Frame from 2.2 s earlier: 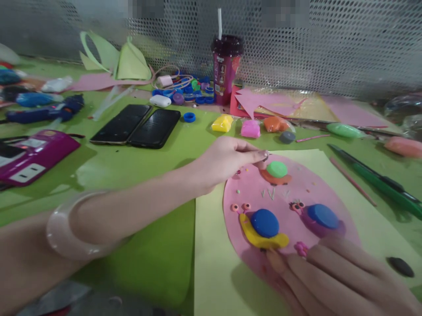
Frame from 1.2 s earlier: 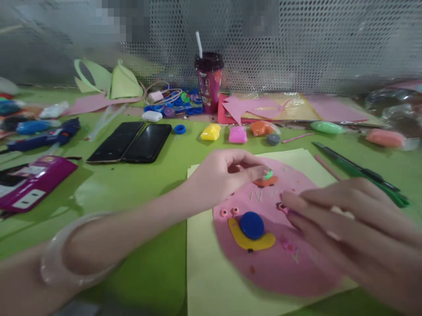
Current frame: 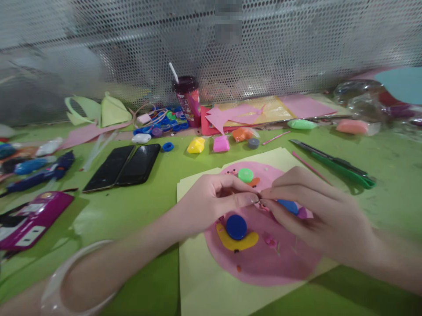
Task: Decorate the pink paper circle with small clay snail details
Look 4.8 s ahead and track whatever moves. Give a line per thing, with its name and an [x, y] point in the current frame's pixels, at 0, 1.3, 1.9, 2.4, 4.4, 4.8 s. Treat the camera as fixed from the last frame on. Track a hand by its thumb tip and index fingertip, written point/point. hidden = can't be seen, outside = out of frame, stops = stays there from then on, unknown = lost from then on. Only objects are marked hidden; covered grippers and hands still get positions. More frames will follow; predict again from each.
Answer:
small pinch of dark clay: [258, 197] [256, 198] [254, 195] [245, 185] [240, 181] [241, 181]
left hand: [259, 198]/[259, 197] [256, 200]/[257, 200] [255, 199]/[256, 198] [248, 184]/[246, 188] [243, 185]/[243, 189] [242, 184]/[244, 188]
right hand: [270, 197]/[263, 201] [265, 204]/[261, 203] [267, 203]/[258, 202] [262, 218]/[259, 219] [267, 264]/[265, 267] unknown

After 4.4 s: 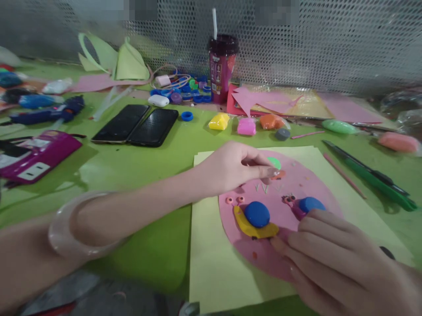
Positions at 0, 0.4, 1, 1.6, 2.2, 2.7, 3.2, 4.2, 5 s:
small pinch of dark clay: [276, 169] [277, 169] [288, 179] [292, 188] [295, 188] [282, 173] hidden hidden hidden
left hand: [279, 175]/[277, 179] [278, 174]/[278, 178] [289, 182]/[290, 180] [297, 194]/[289, 189] [295, 192]/[291, 187] [289, 173]/[283, 170] [237, 137]/[232, 137] [233, 148]/[227, 143] [232, 147]/[227, 143]

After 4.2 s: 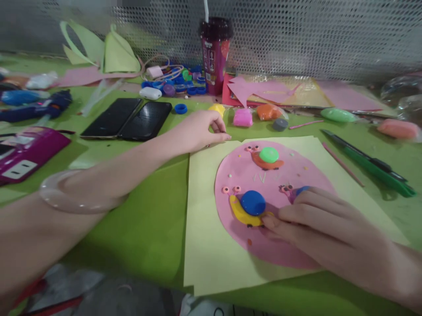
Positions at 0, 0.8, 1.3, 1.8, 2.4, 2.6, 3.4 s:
right hand: [290, 229]/[269, 228] [292, 225]/[267, 225] [288, 223]/[270, 227] [289, 221]/[274, 225] [290, 238]/[273, 238] [291, 240]/[276, 240] [291, 212]/[278, 214]

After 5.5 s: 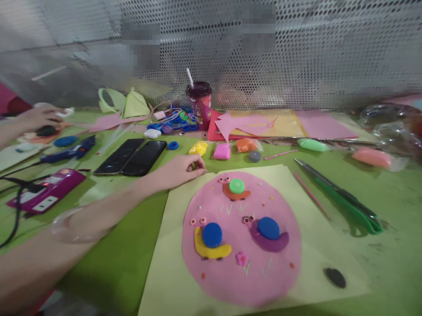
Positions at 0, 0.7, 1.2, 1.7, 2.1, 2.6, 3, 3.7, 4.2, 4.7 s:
small pinch of dark clay: hidden hidden [254, 230] [266, 268] [268, 281] [265, 277] [263, 277] [262, 274] [235, 202] hidden
left hand: [206, 171]/[202, 171] [208, 171]/[201, 171] [247, 232]/[250, 229] [275, 285]/[256, 257] [274, 305]/[260, 272] [273, 295]/[258, 260] [272, 301]/[255, 264] [268, 292]/[251, 266] [232, 206]/[234, 201] [214, 167]/[209, 169]

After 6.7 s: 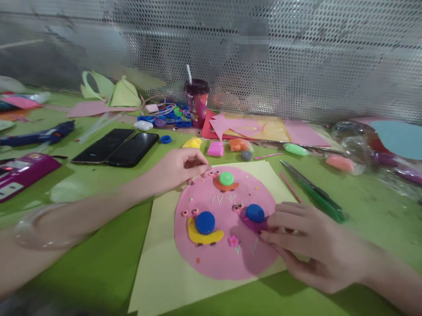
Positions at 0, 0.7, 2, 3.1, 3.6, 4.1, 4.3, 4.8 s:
thin pink sculpting tool: [291, 188] [291, 188] [296, 197] [299, 220] [293, 221] [291, 223] [291, 223] [297, 225]
left hand: [209, 168]/[207, 170] [209, 170]/[205, 173] [238, 227]/[238, 235] [249, 234]/[251, 244] [249, 233]/[250, 245] [247, 232]/[250, 243] [246, 231]/[247, 244] [247, 233]/[245, 244]
right hand: [278, 241]/[268, 249] [270, 249]/[261, 244] [299, 197]/[278, 201] [274, 214]/[282, 246] [271, 216]/[287, 255] [269, 220]/[289, 260] [268, 220]/[286, 259] [272, 219]/[288, 252]

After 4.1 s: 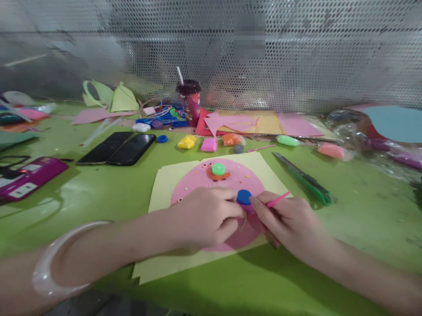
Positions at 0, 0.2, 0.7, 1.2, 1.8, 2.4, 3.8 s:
thin pink sculpting tool: [272, 203] [271, 203] [276, 203] [277, 203] [290, 196] [290, 187] [271, 168]
left hand: [234, 214]/[238, 225] [234, 214]/[235, 226] [234, 216]/[234, 227] [235, 212]/[234, 225] [233, 215]/[241, 225] [228, 211]/[234, 212] [249, 194]/[249, 178]
right hand: [252, 202]/[271, 236] [252, 202]/[269, 236] [255, 200]/[270, 229] [256, 201]/[271, 228] [264, 193]/[271, 220] [271, 182]/[276, 207] [254, 204]/[250, 203]

